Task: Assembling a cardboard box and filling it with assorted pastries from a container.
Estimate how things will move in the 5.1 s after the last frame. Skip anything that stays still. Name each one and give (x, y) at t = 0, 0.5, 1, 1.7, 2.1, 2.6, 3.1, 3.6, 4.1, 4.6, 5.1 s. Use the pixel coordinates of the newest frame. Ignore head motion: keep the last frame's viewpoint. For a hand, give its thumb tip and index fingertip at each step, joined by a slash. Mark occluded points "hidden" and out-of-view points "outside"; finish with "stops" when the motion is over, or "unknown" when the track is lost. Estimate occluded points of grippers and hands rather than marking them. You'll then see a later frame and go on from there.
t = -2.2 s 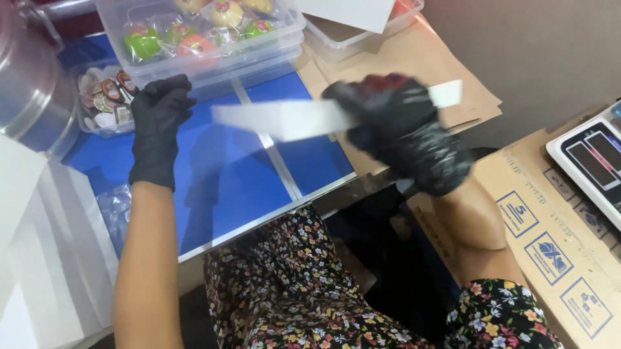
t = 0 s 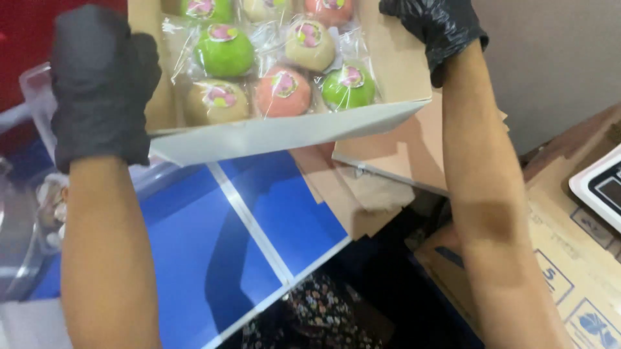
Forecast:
white cardboard box lid: (408, 147) (408, 147) (408, 147) (408, 147) (457, 125) (469, 124) (380, 91) (277, 167) (271, 157) (272, 152) (272, 163)
cardboard box base filled with wrapped pastries: (281, 63) (268, 170) (274, 172) (268, 168) (271, 167) (270, 180) (280, 248) (280, 248) (280, 248) (285, 242) (287, 250)
left hand: (133, 42)/(120, 60) (185, 193)/(183, 219) (197, 193)/(195, 210) (209, 194)/(201, 205) (213, 189)/(200, 198) (204, 202)/(184, 182) (205, 145)/(205, 93) (204, 178)/(174, 157) (211, 159)/(183, 147) (191, 145)/(189, 143) (198, 153)/(188, 133)
right hand: (375, 9)/outside (340, 136)/(354, 137) (338, 143)/(350, 143) (333, 137)/(344, 140) (405, 151)/(407, 113) (435, 128)/(443, 124) (499, 58)/(513, 33) (357, 124)/(348, 105) (341, 98)/(334, 86) (331, 82)/(330, 66) (300, 93)/(303, 63)

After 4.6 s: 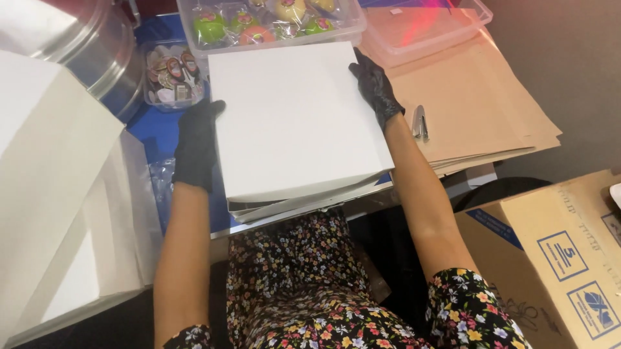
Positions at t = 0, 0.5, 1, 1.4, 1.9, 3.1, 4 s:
white cardboard box lid: (296, 121) (297, 129) (301, 150) (303, 147) (298, 140) (301, 121) (302, 122)
cardboard box base filled with wrapped pastries: (303, 202) (305, 206) (302, 227) (304, 230) hidden hidden hidden
left hand: (222, 106)/(220, 105) (228, 113)/(220, 96) (250, 120)/(225, 85) (228, 178)/(231, 158) (263, 226)/(255, 191) (278, 196)/(258, 163) (257, 202)/(220, 174)
right hand: (355, 64)/(354, 49) (327, 69)/(331, 41) (341, 84)/(344, 61) (341, 154)/(339, 105) (315, 220)/(301, 177) (319, 185)/(296, 167) (271, 198)/(246, 188)

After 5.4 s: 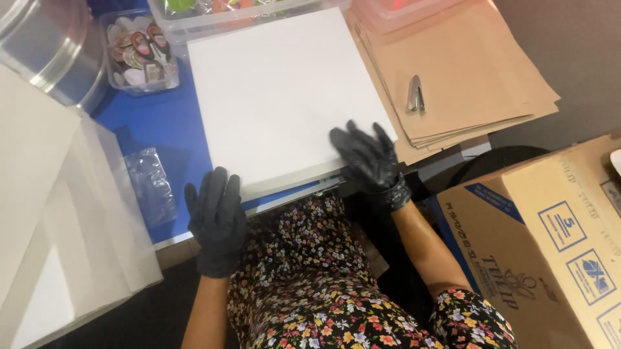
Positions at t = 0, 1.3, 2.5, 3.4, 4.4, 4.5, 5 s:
white cardboard box lid: (288, 99) (272, 97) (274, 96) (271, 95) (275, 97) (275, 97) (273, 104)
cardboard box base filled with wrapped pastries: hidden (271, 184) (271, 183) (260, 183) (260, 185) (262, 184) (254, 191)
left hand: (233, 193)/(237, 177) (379, 151)/(394, 131) (390, 147)/(397, 128) (362, 153)/(369, 126) (366, 154)/(374, 129) (366, 152)/(375, 128) (361, 161)/(374, 140)
right hand: (337, 167)/(334, 142) (371, 141)/(396, 130) (371, 143)/(390, 133) (367, 145)/(381, 137) (364, 142)/(386, 127) (363, 141)/(376, 133) (356, 151)/(373, 120)

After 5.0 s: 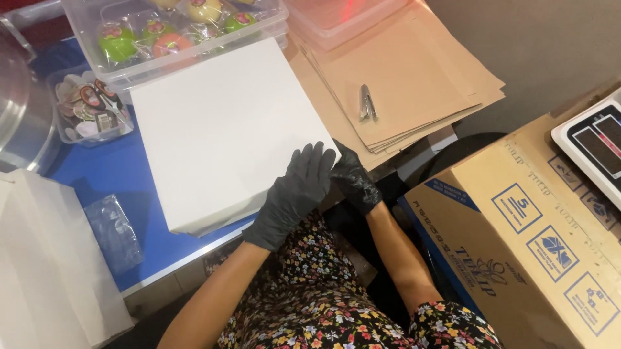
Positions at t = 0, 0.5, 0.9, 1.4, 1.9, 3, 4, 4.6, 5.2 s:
white cardboard box lid: (231, 134) (230, 130) (233, 128) (232, 130) (232, 129) (231, 159) (247, 170) (235, 148) (231, 147)
cardboard box base filled with wrapped pastries: (225, 222) (211, 224) (212, 223) (219, 223) hidden hidden hidden hidden hidden
left hand: (325, 176)/(332, 155) (274, 185)/(308, 153) (291, 173)/(308, 153) (305, 174)/(314, 155) (264, 161)/(256, 122) (145, 171)/(126, 145) (153, 178)/(118, 152) (231, 222)/(220, 196) (318, 177)/(331, 146)
right hand: (322, 166)/(334, 132) (323, 171)/(339, 137) (327, 171)/(341, 150) (332, 167)/(342, 158) (344, 128)/(353, 110) (321, 117)/(313, 95) (326, 129)/(317, 119) (334, 188)/(332, 135) (331, 180)/(339, 167)

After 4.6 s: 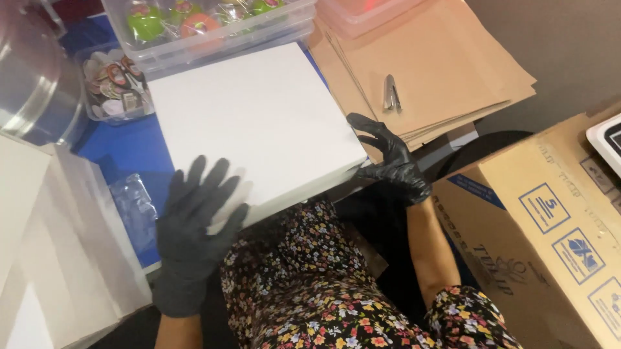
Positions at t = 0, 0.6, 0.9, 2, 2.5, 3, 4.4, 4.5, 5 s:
left hand: (249, 205)/(241, 178) (336, 167)/(351, 135) (327, 169)/(348, 139) (289, 153)/(266, 101) (237, 222)/(216, 185) (245, 186)/(210, 153) (212, 130)/(173, 111) (212, 128)/(172, 109) (238, 94)/(190, 66)
right hand: (352, 178)/(354, 124) (347, 171)/(357, 159) (348, 166)/(356, 160) (337, 132)/(339, 116) (299, 179)/(281, 136) (236, 208)/(220, 176) (304, 88)/(319, 54) (316, 88)/(320, 61) (259, 79)/(266, 35)

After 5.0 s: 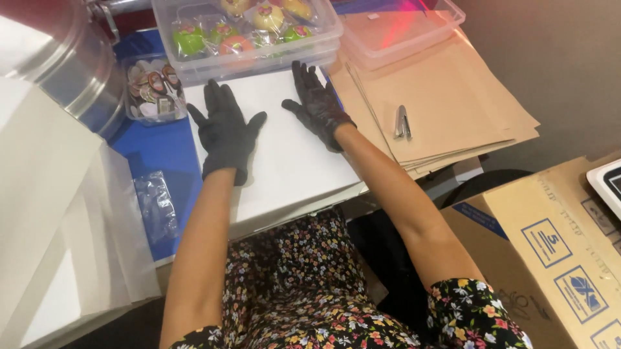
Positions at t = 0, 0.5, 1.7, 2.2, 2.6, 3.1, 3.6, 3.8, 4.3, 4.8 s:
left hand: (263, 113)/(223, 85) (259, 101)/(215, 64) (240, 136)/(217, 113) (201, 149)/(197, 137) (211, 143)/(195, 135) (236, 183)/(217, 153) (271, 205)/(253, 173) (276, 210)/(253, 175) (182, 187)/(188, 165) (201, 176)/(185, 147)
right hand: (284, 101)/(294, 64) (272, 93)/(295, 44) (310, 110)/(323, 76) (338, 115)/(342, 91) (327, 129)/(334, 115) (320, 163)/(330, 122) (275, 215)/(267, 169) (276, 222)/(267, 171) (356, 153)/(358, 118) (328, 142)/(340, 115)

